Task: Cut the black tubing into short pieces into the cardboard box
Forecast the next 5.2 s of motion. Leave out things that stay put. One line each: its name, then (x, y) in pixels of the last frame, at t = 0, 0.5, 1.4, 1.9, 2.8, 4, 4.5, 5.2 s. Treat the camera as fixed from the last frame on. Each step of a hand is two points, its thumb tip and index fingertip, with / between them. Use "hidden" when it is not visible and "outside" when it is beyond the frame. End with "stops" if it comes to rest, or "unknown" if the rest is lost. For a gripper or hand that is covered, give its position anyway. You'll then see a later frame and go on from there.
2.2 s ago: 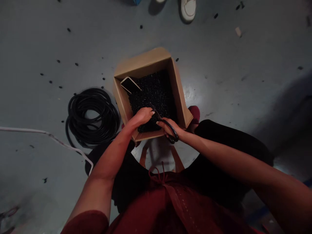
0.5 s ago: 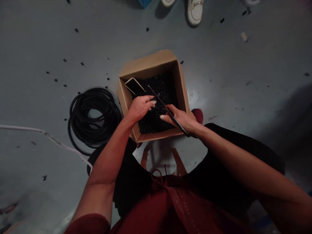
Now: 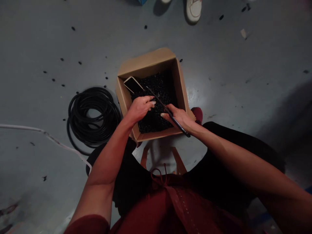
left hand: (154, 103)/(157, 101) (153, 107)/(151, 112) (153, 102)/(154, 104) (150, 95)/(152, 101) (153, 100)/(157, 103) (153, 102)/(157, 98) (151, 98)/(154, 95) (153, 100)/(156, 99)
right hand: (162, 115)/(164, 114) (163, 115)/(165, 115) (163, 111)/(164, 115) (161, 113)/(162, 109) (162, 113)/(163, 111) (163, 109)/(166, 114) (161, 115)/(164, 111) (160, 117)/(162, 110)

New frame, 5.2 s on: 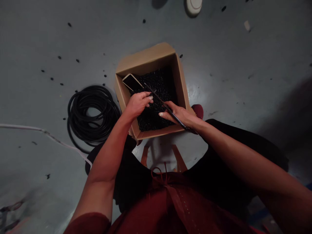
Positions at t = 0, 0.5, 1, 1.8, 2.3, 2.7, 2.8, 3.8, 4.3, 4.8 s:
black-handled scissors: (166, 106) (166, 106) (165, 113) (164, 118) (169, 105) (166, 105) (166, 105) (166, 108) (164, 117) (166, 118)
left hand: (152, 97)/(155, 97) (153, 100)/(152, 105) (152, 108)/(151, 113) unknown
right hand: (160, 115)/(162, 108) (162, 111)/(166, 112) (162, 117)/(165, 118) (162, 122)/(165, 123) (162, 107)/(163, 109) (159, 112)/(162, 106) (159, 112)/(162, 106) (161, 112)/(163, 112) (160, 120)/(163, 123) (161, 116)/(162, 121)

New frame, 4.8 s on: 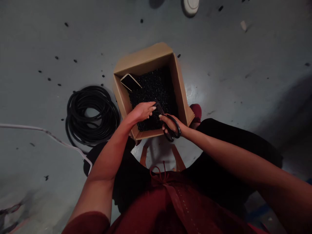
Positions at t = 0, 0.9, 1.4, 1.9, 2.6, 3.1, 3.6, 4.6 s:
black-handled scissors: (165, 118) (163, 106) (163, 107) (164, 108) (164, 113) (162, 119) (163, 115) (165, 104)
left hand: (154, 109)/(157, 110) (149, 99)/(153, 93) (146, 101)/(152, 95) (149, 104)/(155, 98) unknown
right hand: (159, 116)/(161, 121) (156, 113)/(160, 107) (157, 115)/(160, 110) (159, 113)/(162, 111) (161, 117)/(162, 118) (160, 122)/(161, 124) (158, 115)/(159, 119) (157, 111)/(160, 103)

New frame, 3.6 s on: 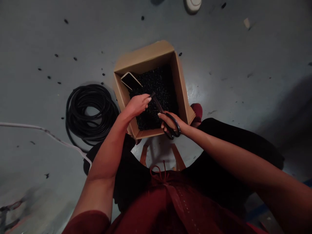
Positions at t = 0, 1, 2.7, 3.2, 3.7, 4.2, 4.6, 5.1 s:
black-handled scissors: (164, 114) (165, 103) (164, 122) (166, 105) (164, 105) (162, 108) stops
left hand: (150, 100)/(150, 105) (149, 96)/(153, 90) (155, 109)/(157, 111) (149, 95)/(153, 94) (149, 96)/(154, 96) (148, 99)/(151, 103) (149, 101)/(151, 105) (151, 102)/(152, 106)
right hand: (158, 114)/(160, 118) (158, 110)/(160, 102) (157, 121)/(162, 126) (158, 108)/(160, 109) (158, 109)/(157, 108) (155, 114)/(156, 110) (155, 116)/(156, 108) (158, 113)/(160, 112)

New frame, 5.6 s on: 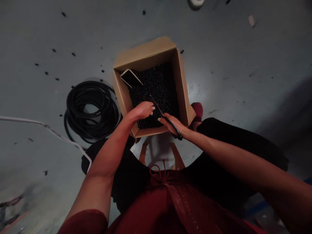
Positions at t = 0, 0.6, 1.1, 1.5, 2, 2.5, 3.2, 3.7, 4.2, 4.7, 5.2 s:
black-handled scissors: (163, 116) (164, 118) (167, 107) (168, 102) (166, 103) (165, 104) (165, 106) (164, 115) (164, 116) (166, 104) (164, 105)
left hand: (153, 110)/(152, 114) (153, 113)/(151, 116) (150, 95)/(154, 93) (149, 91)/(153, 89) (151, 92)/(155, 93) (151, 93)/(154, 94) (153, 98)/(156, 98) (153, 106)/(152, 112) (152, 104)/(154, 107) (150, 95)/(152, 92) (150, 95)/(154, 94)
right hand: (159, 119)/(162, 122) (160, 122)/(163, 124) (160, 108)/(162, 113) (160, 104)/(160, 105) (159, 107)/(159, 106) (158, 110)/(160, 105) (159, 112)/(161, 107) (159, 117)/(164, 120) (160, 115)/(161, 122) (159, 107)/(160, 109) (158, 110)/(158, 107)

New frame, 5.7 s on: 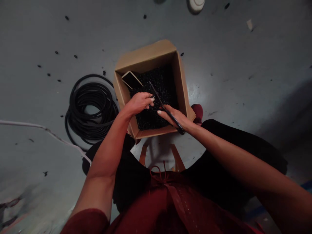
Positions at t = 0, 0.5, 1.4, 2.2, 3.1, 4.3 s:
black-handled scissors: (164, 108) (165, 108) (164, 117) (167, 107) (164, 110) (165, 112)
left hand: (153, 100)/(154, 104) (153, 101)/(157, 102) (154, 108)/(152, 113) (150, 99)/(154, 95) (152, 100)/(155, 100) (153, 104)/(157, 106)
right hand: (158, 112)/(158, 109) (159, 113)/(163, 107) (159, 118)/(163, 122) (160, 109)/(162, 111) (156, 114)/(158, 113) (159, 115)/(162, 116)

